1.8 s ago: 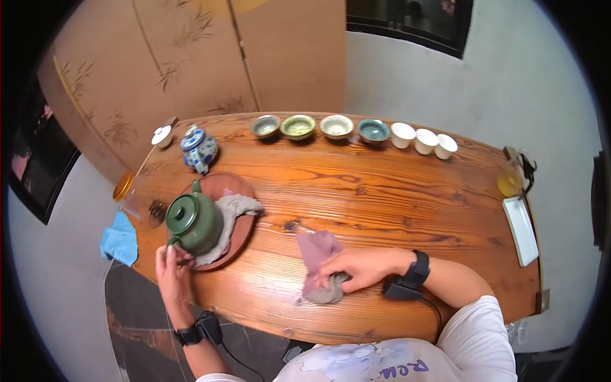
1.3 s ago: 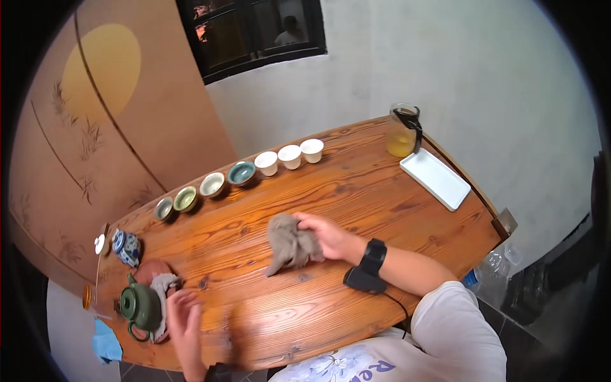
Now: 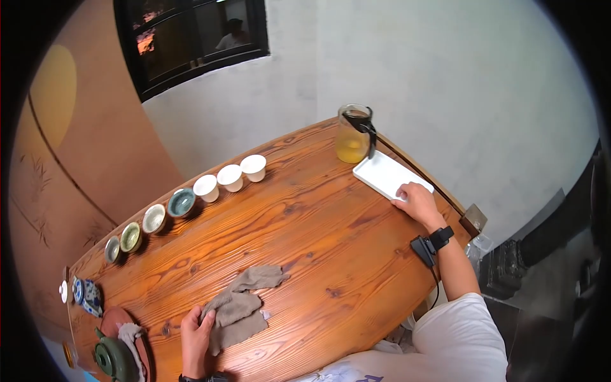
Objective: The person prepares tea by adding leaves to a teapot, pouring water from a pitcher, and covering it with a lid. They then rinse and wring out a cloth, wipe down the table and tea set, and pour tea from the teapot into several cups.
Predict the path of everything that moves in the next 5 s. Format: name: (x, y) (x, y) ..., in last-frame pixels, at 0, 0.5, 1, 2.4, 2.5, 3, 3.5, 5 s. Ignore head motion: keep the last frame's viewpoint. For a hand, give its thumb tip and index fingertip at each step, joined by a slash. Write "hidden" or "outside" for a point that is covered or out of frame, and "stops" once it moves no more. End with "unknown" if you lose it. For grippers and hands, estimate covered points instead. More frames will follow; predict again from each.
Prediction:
white rectangular tray: (390, 179) (395, 183) (401, 187) (377, 167) stops
glass pitcher with black handle: (354, 135) (354, 135) (354, 135) (354, 135) (354, 135) (335, 146) (324, 175) (335, 170)
right hand: (394, 202)/(402, 195) (407, 210)/(418, 206) (402, 196)/(410, 188) (377, 146)/(385, 139) (366, 133)/(370, 135) (342, 135)/(343, 152) (343, 169)/(343, 186) (376, 178)/(376, 169)

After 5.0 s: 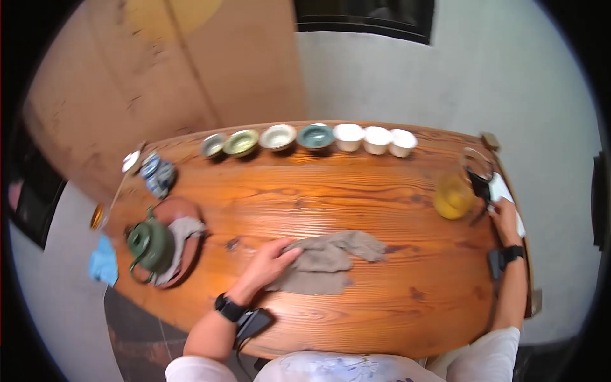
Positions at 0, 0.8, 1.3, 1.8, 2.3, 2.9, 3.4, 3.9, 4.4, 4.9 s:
gray-brown and mauve tea cloth: (323, 260) (322, 261) (322, 263) (325, 260) (321, 259) (316, 261) (314, 255) (327, 229) (327, 257) (337, 281)
glass pitcher with black handle: (461, 186) (459, 187) (456, 187) (434, 188) (435, 183) stops
left hand: (300, 251)/(295, 255) (303, 252)/(297, 252) (304, 256)/(295, 254) (302, 258)/(298, 252) (297, 253)/(291, 247) (275, 252)/(273, 233) (281, 248)/(275, 245) (274, 210)/(271, 211) (288, 239)/(285, 240) (258, 185)/(263, 186)
right hand: (491, 214)/(495, 207) (497, 214)/(487, 213) (479, 190)/(471, 204) (466, 193)/(461, 207) (468, 183)/(463, 192) (478, 222)/(477, 213) (346, 260)/(339, 229) (382, 239)/(378, 230) (373, 263)/(377, 254) (339, 267)/(330, 266)

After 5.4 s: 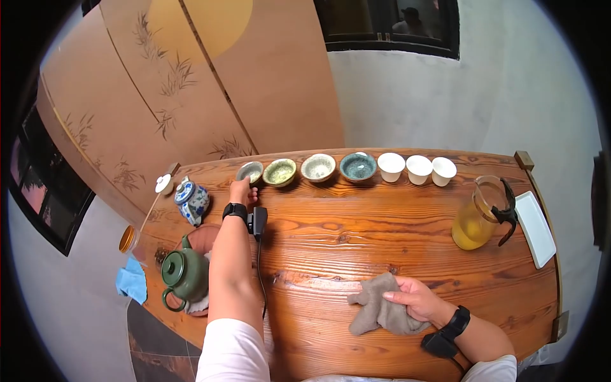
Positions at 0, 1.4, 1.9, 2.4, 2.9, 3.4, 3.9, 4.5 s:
gray-brown and mauve tea cloth: (382, 306) (392, 302) (410, 274) (396, 271) (398, 273) (397, 300) (391, 300) (387, 303)
gray ceramic teacup: (250, 173) (519, 178) (364, 222) (374, 287) (370, 283) (373, 239) (402, 215) (407, 215)
left hand: (246, 178)/(249, 181) (501, 164)/(514, 152) (343, 222)/(342, 200) (369, 280)/(371, 264) (372, 279)/(378, 266) (359, 239)/(363, 233) (394, 214)/(394, 209) (267, 170)/(255, 176)
right hand: (385, 296)/(371, 287) (395, 280)/(380, 264) (412, 283)/(407, 255) (384, 306)/(386, 285) (390, 308)/(391, 304) (386, 304)/(391, 294) (390, 286)/(380, 285) (388, 286)/(384, 289)

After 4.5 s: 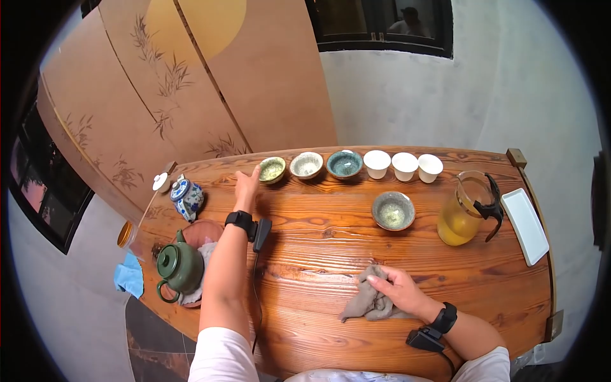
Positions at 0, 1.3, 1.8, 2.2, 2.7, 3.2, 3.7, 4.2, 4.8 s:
gray-brown and mauve tea cloth: (368, 296) (372, 296) (396, 286) (352, 290) (360, 294) (378, 288) stops
olive-green ceramic teacup: (271, 170) (496, 170) (352, 201) (359, 269) (357, 281) (301, 226) (293, 209) (343, 211) (344, 211)
left hand: (258, 167)/(247, 174) (476, 156)/(494, 141) (331, 204)/(331, 188) (339, 272)/(343, 250) (339, 282)/(345, 265) (283, 230)/(285, 218) (281, 216)/(283, 207) (331, 211)/(329, 206) (295, 168)/(297, 167)
right hand: (369, 279)/(366, 282) (367, 290)/(359, 276) (394, 276)/(386, 261) (357, 323)/(359, 296) (365, 310)/(363, 305) (371, 294)/(378, 284) (370, 282)/(366, 270) stops

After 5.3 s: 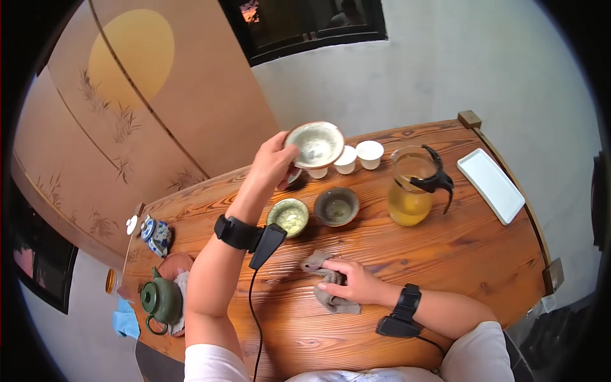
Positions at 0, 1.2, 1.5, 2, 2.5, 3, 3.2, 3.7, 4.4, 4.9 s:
gray-brown and mauve tea cloth: (330, 285) (309, 267) (318, 276) (326, 290) (328, 291) (327, 294) (327, 294) (327, 295) (325, 292) (325, 290)
off-white ceramic teacup: (314, 145) (307, 264) (315, 270) (265, 235) (205, 209) (202, 227) (203, 228) (202, 226) (198, 197) (197, 196)
left hand: (296, 148)/(301, 141) (293, 266)/(296, 251) (300, 269)/(303, 255) (248, 240)/(251, 229) (200, 217)/(203, 214) (196, 236)/(199, 233) (197, 235)/(200, 233) (197, 234)/(200, 232) (194, 202)/(198, 201) (247, 172)/(241, 177)
right hand: (320, 289)/(320, 267) (313, 299)/(313, 276) (323, 297)/(323, 290) (317, 298)/(330, 283) (320, 283)/(325, 276) stops

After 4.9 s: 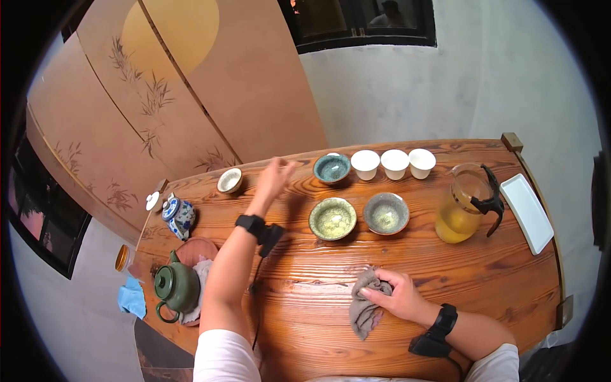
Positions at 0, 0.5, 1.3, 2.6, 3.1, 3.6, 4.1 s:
gray-brown and mauve tea cloth: (367, 301) (372, 298) (375, 308) (353, 318) (347, 321) stops
teal ceramic teacup: (331, 169) (325, 163) (510, 165) (363, 288) (259, 183) (263, 172) (259, 173)
left hand: (292, 162)/(283, 166) (310, 165)/(312, 168) (474, 149)/(495, 132) (341, 286)/(343, 270) (249, 191)/(248, 188) (257, 178)/(259, 184) (235, 181)/(230, 182)
right hand: (363, 295)/(366, 287) (369, 287)/(370, 275) (370, 291)/(371, 281) (362, 323)/(364, 319) (352, 320)/(354, 309) stops

